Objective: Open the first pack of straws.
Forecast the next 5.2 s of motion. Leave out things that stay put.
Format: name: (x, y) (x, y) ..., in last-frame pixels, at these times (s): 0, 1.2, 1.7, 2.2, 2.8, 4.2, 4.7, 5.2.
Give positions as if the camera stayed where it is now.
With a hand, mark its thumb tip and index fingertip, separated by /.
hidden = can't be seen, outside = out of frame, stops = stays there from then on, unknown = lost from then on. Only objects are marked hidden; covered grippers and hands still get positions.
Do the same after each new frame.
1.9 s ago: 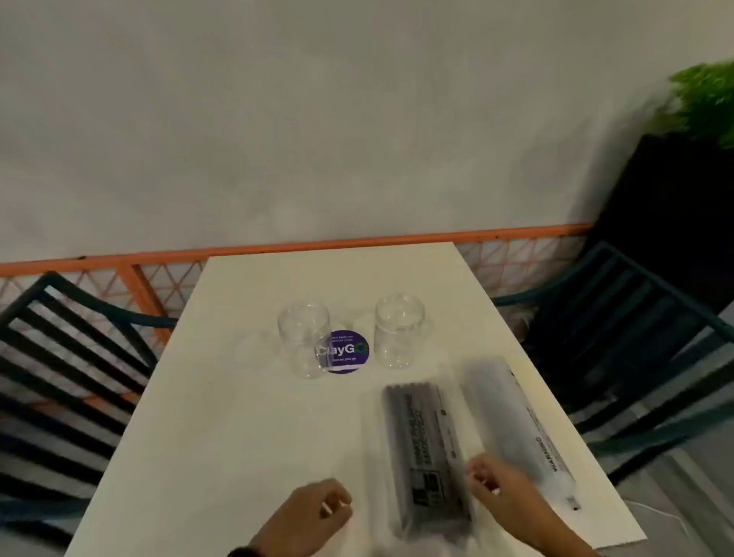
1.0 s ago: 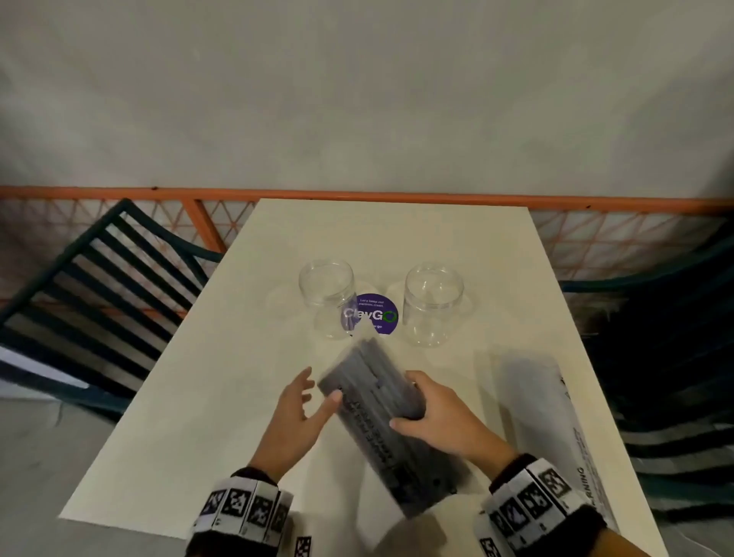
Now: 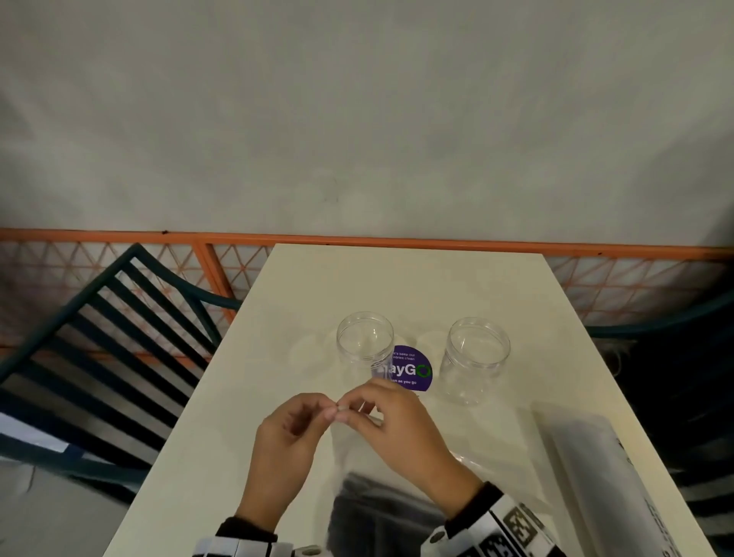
frosted plastic straw bag with black print: (378, 488) (390, 466) (390, 468) (384, 465) (384, 453) (384, 441) (386, 434) (393, 440)
bundle of black straws: (384, 519) (389, 507) (386, 508) (382, 512) (388, 492) (381, 467) (380, 443) (389, 452)
left hand: (333, 412)/(338, 414) (381, 411)/(388, 412) (321, 425)/(320, 431) (326, 420)/(326, 396) (336, 435)/(323, 398) (338, 428)/(329, 396) (325, 401)/(339, 412) (316, 406)/(342, 411)
right hand: (333, 413)/(335, 408) (450, 422)/(449, 418) (474, 414)/(476, 414) (458, 403)/(455, 406) (439, 414)/(448, 393) (456, 415)/(457, 401) (442, 409)/(430, 413) (470, 425)/(474, 413)

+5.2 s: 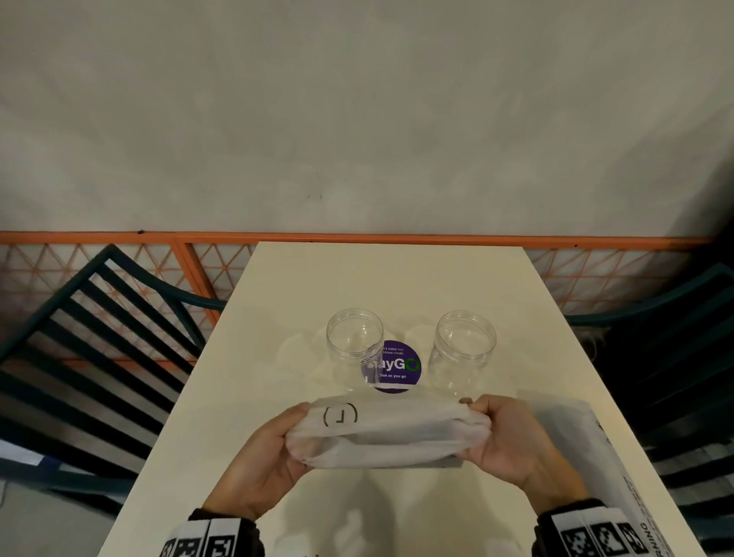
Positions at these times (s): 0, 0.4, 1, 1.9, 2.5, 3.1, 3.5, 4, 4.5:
frosted plastic straw bag with black print: (388, 434) (372, 439) (375, 444) (377, 452) (386, 455) (395, 457) (381, 450) stops
bundle of black straws: (384, 446) (372, 455) (375, 442) (377, 459) (386, 457) (393, 455) (379, 446) stops
left hand: (309, 405)/(335, 407) (312, 422)/(308, 407) (310, 421)/(307, 421) (306, 436)/(304, 451) (300, 452)/(297, 454) (322, 435)/(320, 454) (307, 437)/(304, 426) (323, 445)/(327, 432) (308, 447)/(337, 416)
right hand: (462, 415)/(465, 403) (448, 416)/(443, 403) (441, 430)/(448, 413) (450, 420)/(454, 425) (471, 439)/(478, 438) (462, 443)/(469, 440) (447, 427)/(450, 423) (425, 440)/(407, 415) (431, 445)/(418, 405)

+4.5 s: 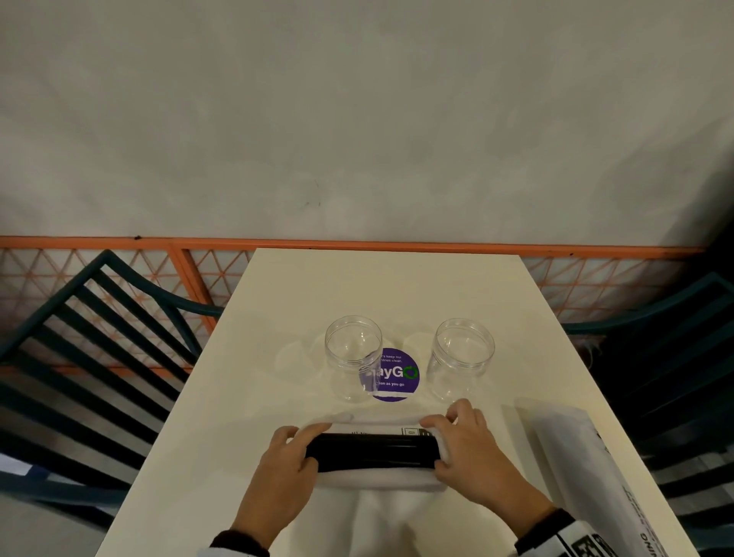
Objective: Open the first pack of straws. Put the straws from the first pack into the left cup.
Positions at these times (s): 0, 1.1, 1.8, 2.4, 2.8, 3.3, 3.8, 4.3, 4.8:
frosted plastic straw bag with black print: (376, 459) (373, 437) (379, 441) (376, 448) (368, 441) (363, 436) (340, 437) (335, 444) (344, 463)
bundle of black straws: (374, 453) (364, 435) (371, 438) (382, 440) (385, 433) (384, 429) (368, 418) (371, 413) (360, 417)
left hand: (306, 456)/(336, 425) (314, 411)/(323, 379) (329, 432)/(335, 400) (344, 436)/(343, 394) (335, 410)/(325, 422) (335, 419)/(332, 425) (323, 418)/(321, 420) (321, 405)/(321, 419) (313, 388)/(302, 344)
right hand: (431, 454)/(416, 413) (401, 432)/(391, 417) (399, 441)/(395, 399) (400, 442)/(400, 400) (385, 447)/(385, 394) (375, 438)/(383, 383) (354, 472)/(370, 377) (353, 476)/(364, 394) (349, 484)/(358, 394)

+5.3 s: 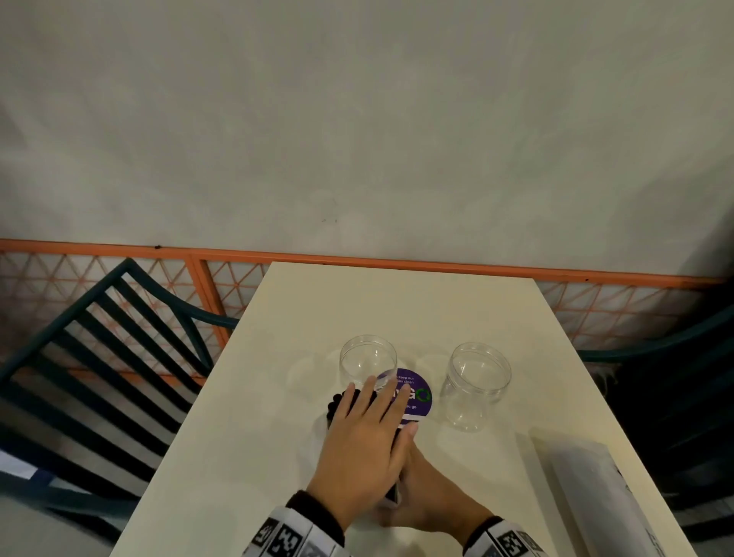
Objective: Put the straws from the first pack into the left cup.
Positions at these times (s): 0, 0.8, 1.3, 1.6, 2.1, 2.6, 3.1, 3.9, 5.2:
frosted plastic straw bag with black print: (352, 488) (344, 487) (372, 458) (377, 460) (387, 451) (380, 463) (398, 480) (403, 467) (428, 280)
bundle of black straws: (342, 413) (340, 433) (356, 404) (364, 403) (366, 392) (372, 400) (388, 416) (399, 404) (392, 320)
left hand: (413, 417)/(411, 402) (319, 450)/(299, 429) (341, 454)/(314, 424) (358, 453)/(328, 446) (371, 462)/(361, 462) (378, 472)/(380, 470) (422, 416)/(368, 350) (410, 409)/(403, 382) (400, 360)/(353, 324)
right hand: (355, 514)/(371, 419) (376, 500)/(377, 425) (412, 448)/(414, 431) (414, 448)/(427, 445) (407, 434)/(412, 425) (380, 481)/(399, 421) (385, 497)/(399, 449) (390, 482)/(395, 452) (420, 326)/(408, 298)

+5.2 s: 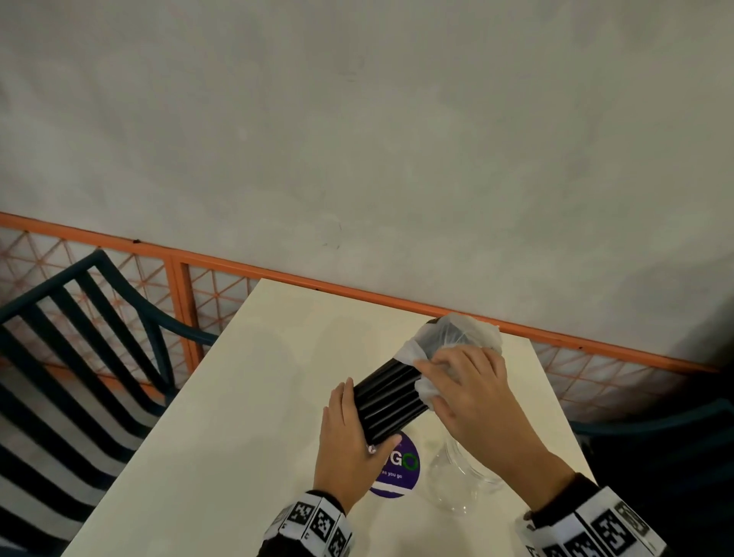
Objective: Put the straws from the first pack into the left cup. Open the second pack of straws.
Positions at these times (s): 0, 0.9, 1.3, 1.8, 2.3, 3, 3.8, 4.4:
frosted plastic straw bag with black print: (447, 347) (384, 363) (402, 343) (454, 499) outside outside outside outside
bundle of black straws: (401, 388) (360, 420) (368, 430) stops
left hand: (402, 433)/(351, 378) (353, 425)/(343, 364) (343, 376)/(345, 354) (332, 417)/(323, 421) outside outside outside outside
right hand: (431, 398)/(424, 365) (398, 462)/(349, 414) (422, 402)/(432, 382) (409, 466)/(408, 420) outside/(404, 534) outside outside outside

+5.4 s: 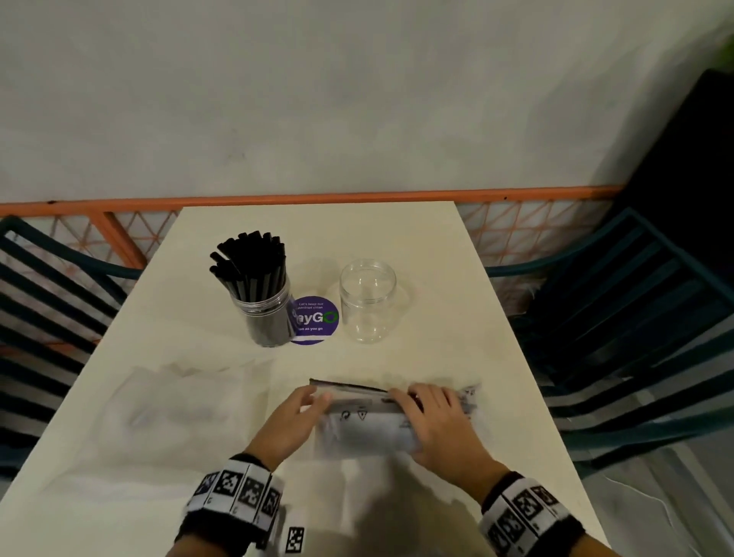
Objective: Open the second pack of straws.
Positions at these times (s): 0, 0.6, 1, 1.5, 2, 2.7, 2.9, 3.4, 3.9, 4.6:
black-zip frosted pack of straws: (388, 420) (387, 431) (389, 418) (413, 411) (419, 415) (409, 427) (408, 429) (412, 415) (402, 414) (406, 407)
left hand: (328, 392)/(321, 382) (290, 383)/(293, 380) (287, 347)/(284, 325) (440, 340)/(440, 339) (367, 329)/(361, 333) (320, 358)/(303, 341) (319, 359)/(325, 360) (332, 358)/(340, 370) (343, 366)/(330, 343) (341, 346)/(367, 353)
right hand: (403, 447)/(395, 398) (444, 375)/(438, 374) (454, 350)/(438, 342) (444, 351)/(443, 340) (498, 319)/(496, 320) (467, 341)/(480, 335) (454, 347)/(451, 351) (464, 329)/(443, 327) (444, 356)/(441, 344) (430, 356)/(417, 371)

